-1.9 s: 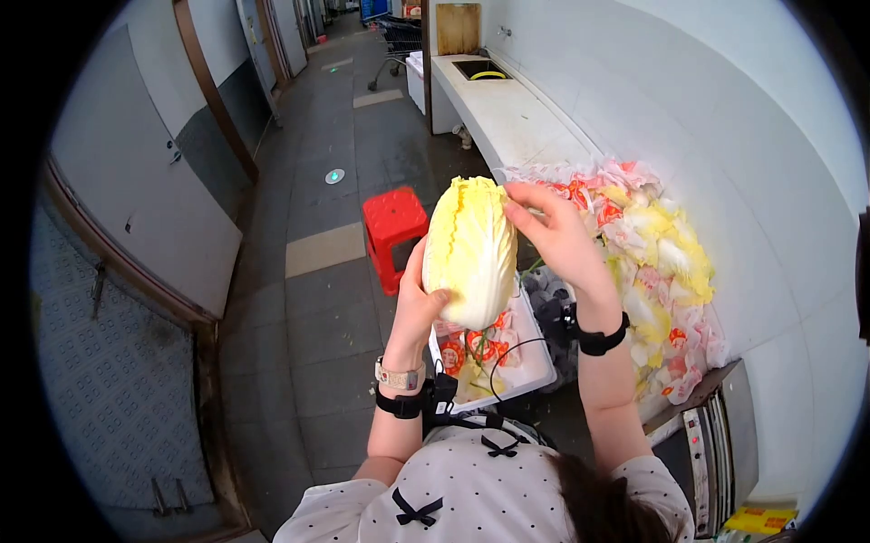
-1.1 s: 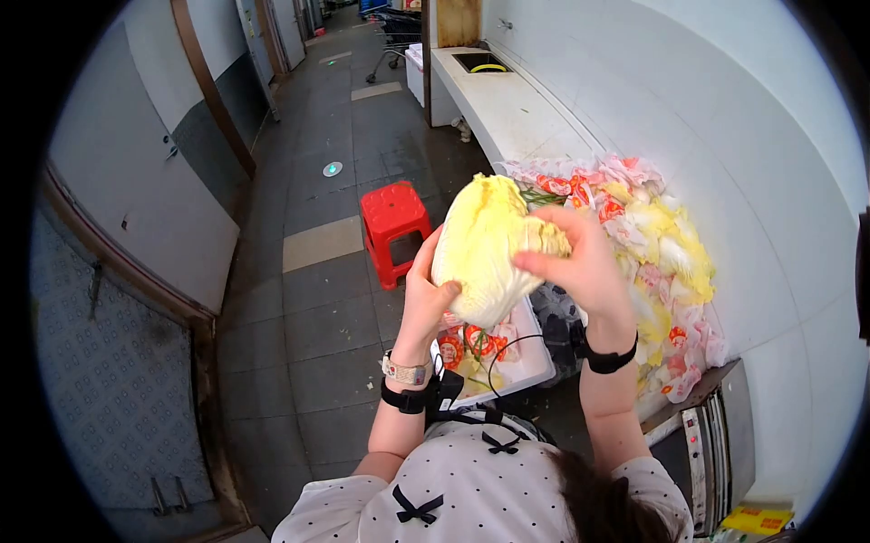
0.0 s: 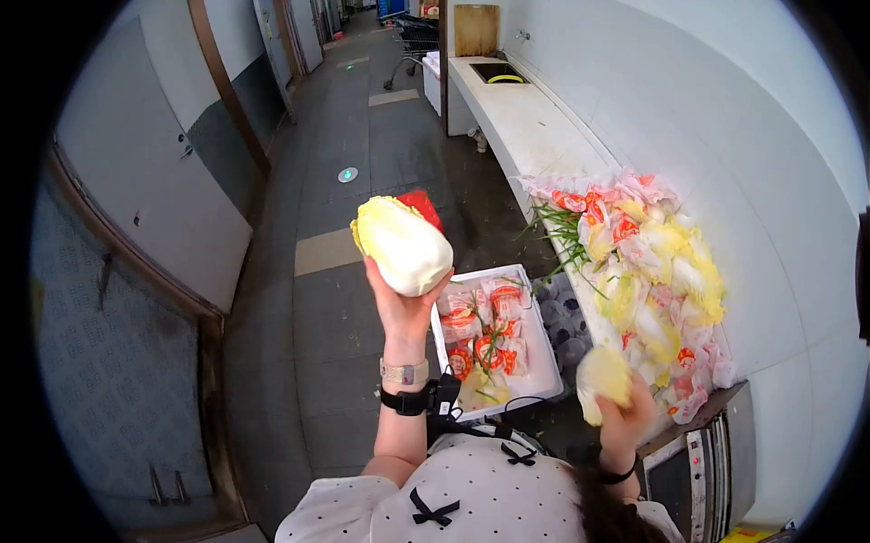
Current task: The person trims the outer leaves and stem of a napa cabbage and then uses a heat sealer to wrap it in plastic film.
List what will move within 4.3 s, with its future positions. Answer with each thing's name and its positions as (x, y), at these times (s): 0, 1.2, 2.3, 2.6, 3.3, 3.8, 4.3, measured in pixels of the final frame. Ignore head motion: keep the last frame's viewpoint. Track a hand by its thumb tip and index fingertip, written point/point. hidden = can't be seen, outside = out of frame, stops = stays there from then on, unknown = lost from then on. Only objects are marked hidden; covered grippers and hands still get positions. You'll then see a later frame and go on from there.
napa cabbage head: (404, 246) (512, 256) (499, 273) (483, 258) (493, 287) (487, 290) (449, 291)
outer cabbage leaf: hidden hidden (517, 274) (500, 306) (506, 313) (511, 294) (476, 293)
left hand: (368, 257)/(404, 235) (502, 296)/(479, 247) (455, 296)/(482, 271) (445, 283)/(472, 259) (449, 301)/(480, 275) (426, 290)/(471, 269) (407, 290)/(471, 257)
right hand: (597, 390)/(612, 378) (485, 333)/(569, 274) (544, 203)/(538, 195) (552, 287)/(543, 277) (540, 304)/(536, 282) (556, 288)/(550, 239) (507, 245)/(501, 224)

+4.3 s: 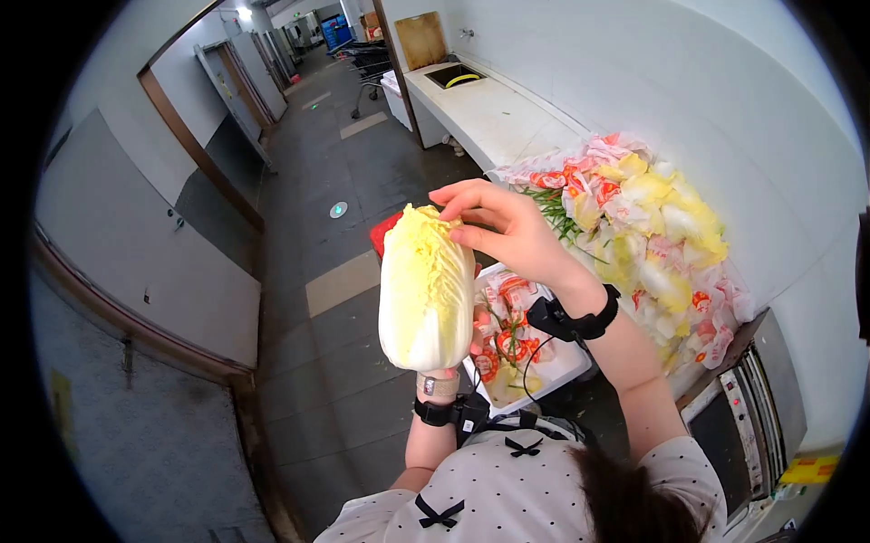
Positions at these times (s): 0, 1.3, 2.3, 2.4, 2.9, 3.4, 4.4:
napa cabbage head: (427, 288) (396, 268) (425, 270) (441, 274) (445, 273) (459, 277) (446, 262)
outer cabbage leaf: (446, 282) (464, 382) hidden hidden hidden hidden hidden
outer cabbage leaf: hidden hidden hidden hidden (486, 281) (496, 281) (501, 293)
left hand: (390, 296)/(439, 252) (382, 285)/(419, 249) (372, 292)/(406, 245) (384, 299)/(410, 249) (412, 306)/(433, 266) (426, 300)/(436, 261) (419, 281)/(432, 255)
right hand: (454, 231)/(445, 214) (500, 424)/(499, 413) (560, 222)/(555, 189) (515, 242)/(502, 196) (487, 237)/(480, 207) (486, 249)/(486, 239) (495, 328)/(514, 274)

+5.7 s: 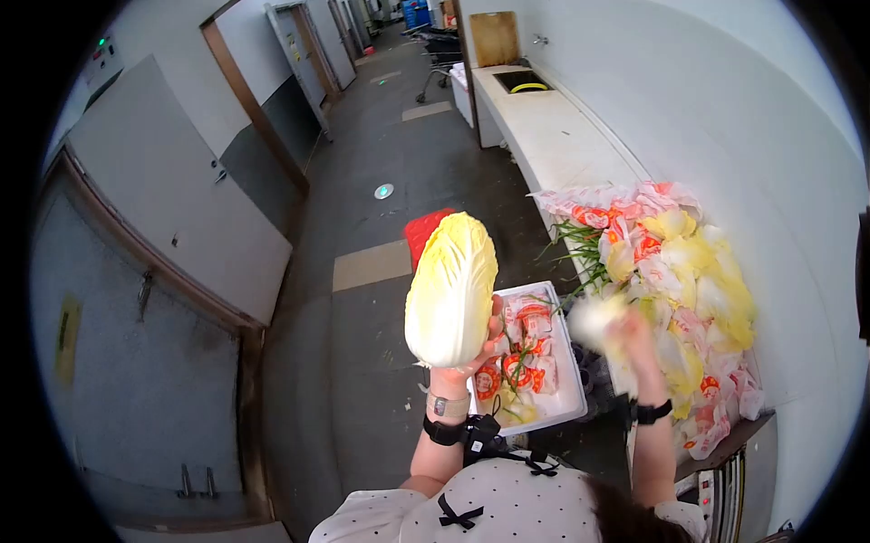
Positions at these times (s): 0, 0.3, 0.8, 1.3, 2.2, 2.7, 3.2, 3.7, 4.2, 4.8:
napa cabbage head: (451, 289) (476, 291) (574, 295) (617, 357) (603, 430) (614, 429) (621, 394) (633, 386) (631, 379) (631, 378)
small knife with yellowish handle: hidden hidden hidden (670, 434) (670, 434) (683, 429) (627, 432) (626, 438) (637, 395) (641, 392)
left hand: (429, 297)/(477, 276) (438, 303)/(480, 275) (509, 320)/(541, 291) (558, 396)/(586, 335) (577, 456)/(617, 397) (599, 451)/(619, 402) (608, 412)/(628, 370) (617, 398)/(644, 364) (620, 391)/(638, 360) (621, 390)/(637, 359)
right hand: (607, 336)/(611, 326) (632, 297)/(645, 277) (562, 377)/(615, 310) (659, 390)/(615, 366) (640, 458)/(647, 453) (663, 440)/(675, 443) (622, 442)/(628, 440) (616, 450)/(622, 450) (627, 420)/(631, 423) (629, 413)/(634, 425)

